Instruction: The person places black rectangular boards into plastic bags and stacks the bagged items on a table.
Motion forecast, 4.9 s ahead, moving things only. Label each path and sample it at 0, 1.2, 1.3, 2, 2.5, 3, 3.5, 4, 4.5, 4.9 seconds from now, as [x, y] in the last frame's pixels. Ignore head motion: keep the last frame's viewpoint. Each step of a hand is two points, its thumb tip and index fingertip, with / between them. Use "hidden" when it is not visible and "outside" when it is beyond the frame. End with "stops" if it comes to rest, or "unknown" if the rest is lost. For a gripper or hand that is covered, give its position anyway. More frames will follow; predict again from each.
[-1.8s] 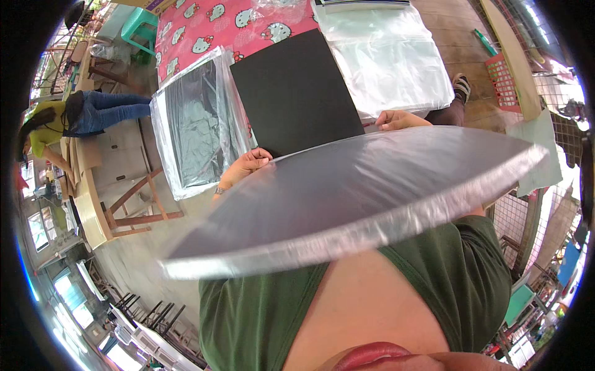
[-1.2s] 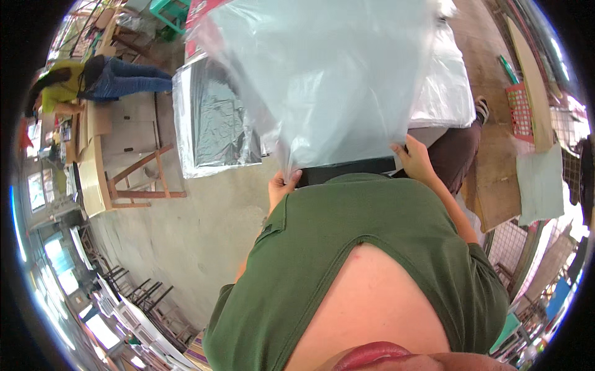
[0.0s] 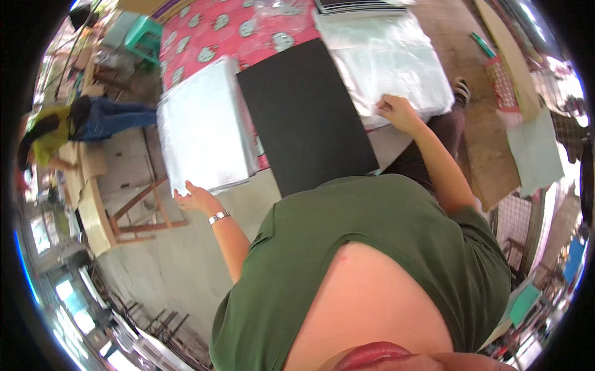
black-and-white rectangular board: [305, 116] [305, 116] [305, 116] [305, 116] [305, 116] [305, 116] [306, 118] [294, 130] [342, 231] [346, 222]
clear plastic bag: [390, 74] [412, 149] [389, 140] [335, 111] [317, 94] [279, 69] [273, 62] [201, 53] [349, 283] [345, 232]
left hand: [187, 183]/[177, 188] [335, 118]/[324, 115] [334, 124]/[329, 119] [284, 146]/[290, 134] [255, 129]/[265, 121] [222, 85]/[232, 82] [232, 78]/[240, 79] [139, 125]/[150, 135] [213, 235]/[217, 237] [273, 173]/[272, 174]
right hand: [379, 112]/[382, 107] [379, 96]/[377, 94] [360, 80]/[359, 80] [359, 42]/[361, 56] [343, 35]/[339, 45] [329, 34]/[323, 32] [318, 37]/[318, 36] outside [448, 212]/[415, 174] [387, 144]/[381, 139]

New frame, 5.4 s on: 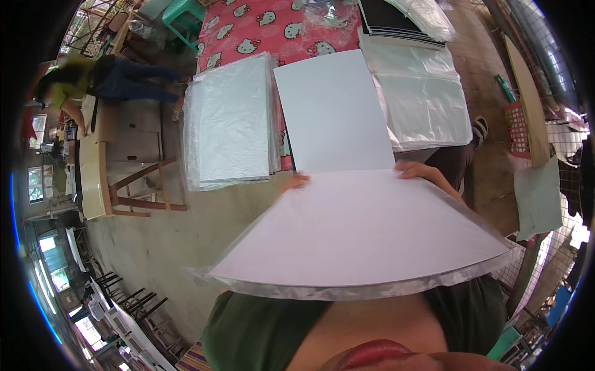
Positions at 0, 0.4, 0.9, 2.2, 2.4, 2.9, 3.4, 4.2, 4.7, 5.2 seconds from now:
black-and-white rectangular board: [358, 227] [261, 86] [229, 120] [239, 120] stops
clear plastic bag: [358, 232] [261, 83] [229, 118] [239, 120] stops
black-and-white rectangular board: [333, 113] [333, 113] [333, 113] [333, 113] [333, 113] [333, 113] [333, 113] [333, 113] [340, 123] [372, 131]
clear plastic bag: [420, 104] [420, 104] [422, 102] [421, 108] [423, 107] [416, 162] [347, 141] [321, 84] [325, 72] [432, 150]
left hand: [298, 183]/[298, 174] [239, 153]/[234, 150] [197, 166]/[189, 162] [412, 94]/[412, 92] [410, 86]/[408, 87] [377, 122]/[383, 108] [268, 107]/[283, 105] [249, 80]/[265, 76] [272, 72]/[268, 76] [164, 179]/[172, 166]
right hand: [407, 187]/[401, 171] [326, 135]/[326, 117] [408, 141]/[410, 133] [427, 101]/[427, 101] [430, 102]/[431, 98] [430, 133]/[422, 141] [399, 84]/[400, 90] [385, 53]/[376, 53] [359, 52]/[359, 50] [465, 88]/[439, 63]

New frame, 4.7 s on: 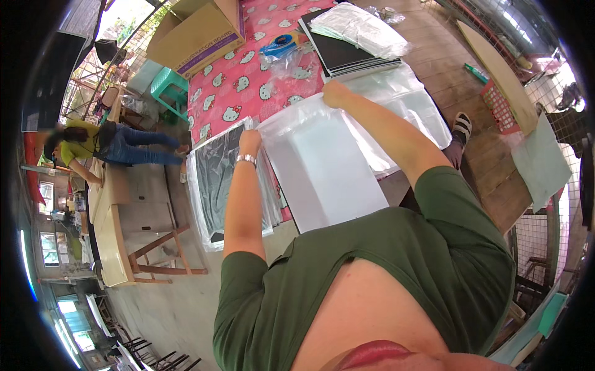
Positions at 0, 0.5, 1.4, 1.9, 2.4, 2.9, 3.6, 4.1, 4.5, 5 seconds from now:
black-and-white rectangular board: [325, 167] [296, 181] [349, 262] [291, 138] [228, 186] [214, 188] stops
clear plastic bag: [299, 125] [294, 190] [346, 265] [292, 140] [228, 186] [214, 188] stops
clear plastic bag: hidden hidden [390, 127] [390, 127] [390, 127] [392, 126] [370, 180] [323, 187] [280, 198] [282, 180]
left hand: [255, 136]/[254, 140] [180, 242]/[184, 232] [290, 221]/[287, 218] [283, 212]/[280, 207] [210, 232]/[208, 235] [346, 166]/[346, 146] [355, 152]/[345, 157] [312, 154]/[316, 157] [244, 139]/[257, 143] [236, 169]/[244, 159]
right hand: [325, 97]/[325, 94] [386, 109]/[362, 96] [388, 184]/[384, 181] [360, 187]/[362, 177] [383, 166]/[384, 161] [386, 163]/[388, 160] [363, 128]/[366, 131] [328, 135]/[326, 139] [351, 202]/[331, 202] [365, 118]/[353, 117]

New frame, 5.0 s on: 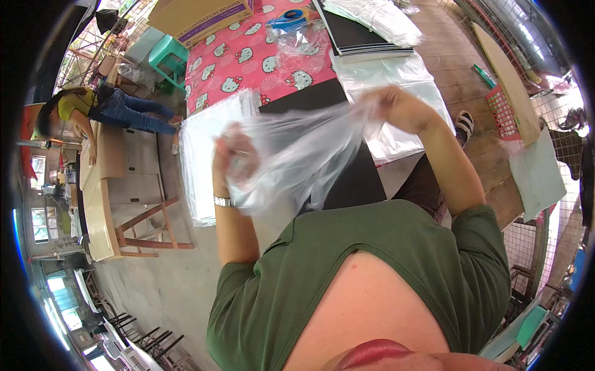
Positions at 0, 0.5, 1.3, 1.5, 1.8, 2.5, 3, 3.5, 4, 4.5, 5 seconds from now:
black-and-white rectangular board: [335, 162] [335, 162] [335, 162] [335, 162] [335, 162] [322, 152] [322, 174] [345, 238] [346, 243] [345, 241] [307, 118]
clear plastic bag: [293, 153] [325, 128] [300, 133] [313, 108] [295, 105] [296, 92] [294, 97] [400, 294] [346, 252] [345, 246] [307, 118]
left hand: [234, 139]/[244, 129] [265, 130]/[274, 140] [236, 117]/[246, 114] [268, 140]/[275, 137] [238, 120]/[247, 115] [254, 104]/[259, 109] [222, 113]/[223, 97] [189, 294]/[199, 281] [273, 215]/[268, 218] [276, 195]/[276, 194] [289, 180]/[288, 177]
right hand: [379, 100]/[366, 97] [354, 80]/[348, 79] [349, 113]/[349, 115] [360, 61]/[354, 58] [346, 76]/[337, 72] [337, 73]/[338, 71] [369, 65]/[364, 57] [483, 235]/[473, 201] [405, 183]/[393, 170] [394, 171]/[389, 157] [368, 152]/[370, 152]

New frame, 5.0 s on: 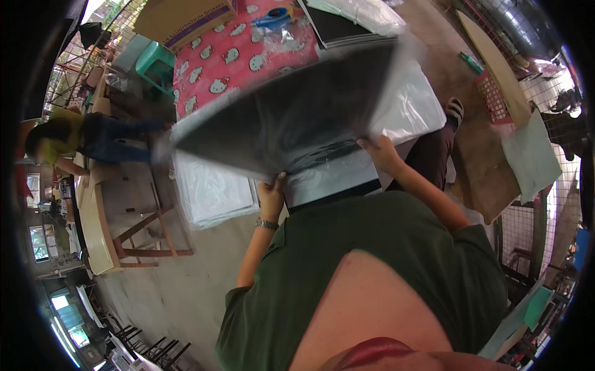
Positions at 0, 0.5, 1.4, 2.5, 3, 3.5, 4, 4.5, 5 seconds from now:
black-and-white rectangular board: [297, 111] [312, 143] [210, 162] [215, 159] stops
clear plastic bag: [297, 111] [312, 143] [211, 162] [215, 159] stops
clear plastic bag: [409, 107] [409, 107] [370, 105] [416, 96] [427, 94] [446, 119] [352, 147] [335, 137] [339, 127]
left hand: [283, 176]/[282, 174] [297, 211]/[294, 208] [193, 218]/[193, 217] [372, 127]/[371, 122] [388, 133]/[392, 122] [391, 127]/[388, 111] [292, 115]/[305, 119] [206, 123]/[225, 121] [243, 121]/[253, 114]
right hand: [360, 143]/[363, 143] [372, 191]/[369, 180] [381, 137]/[384, 135] [389, 132]/[397, 132] [402, 135]/[407, 133] [402, 111]/[401, 107] [338, 149]/[333, 158] [376, 83]/[372, 84] [364, 97]/[356, 97]

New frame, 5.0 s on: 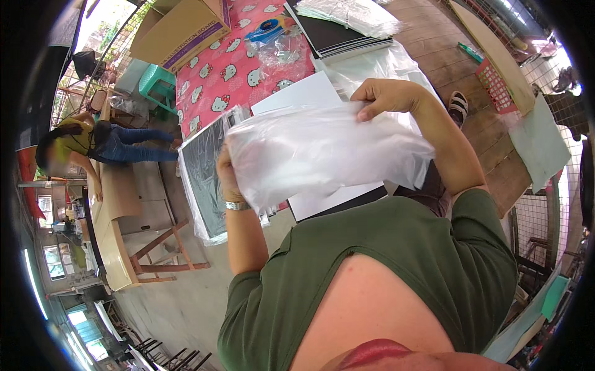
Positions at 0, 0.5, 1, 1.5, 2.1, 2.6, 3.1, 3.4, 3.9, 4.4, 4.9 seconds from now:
black-and-white rectangular board: [302, 97] [302, 97] [312, 150] [249, 140] [355, 248] [361, 241] [365, 218] [240, 136] [219, 179] stops
clear plastic bag: [321, 153] [309, 122] [288, 100] [260, 123] [355, 251] [361, 246] [366, 221] [240, 136] [219, 179] stops
clear plastic bag: hidden hidden hidden hidden [381, 101] [381, 101] [381, 101] [381, 101] [381, 101] [370, 95] [374, 160]
left hand: [241, 142]/[250, 134] [246, 133]/[259, 128] [242, 110]/[241, 113] [174, 153]/[179, 143] [271, 208]/[268, 214] [283, 188]/[281, 189] [301, 203]/[300, 200] [234, 201]/[238, 199] [201, 225]/[193, 226] [381, 142]/[378, 112] [349, 144]/[346, 120]
right hand: [357, 106]/[350, 107] [350, 75]/[336, 60] [307, 70]/[312, 69] [337, 25]/[327, 37] [398, 164]/[386, 157] [387, 158]/[384, 151] [375, 164]/[369, 158] [333, 173]/[322, 157] [405, 122]/[403, 114] [376, 124]/[384, 122] [372, 121]/[388, 123]

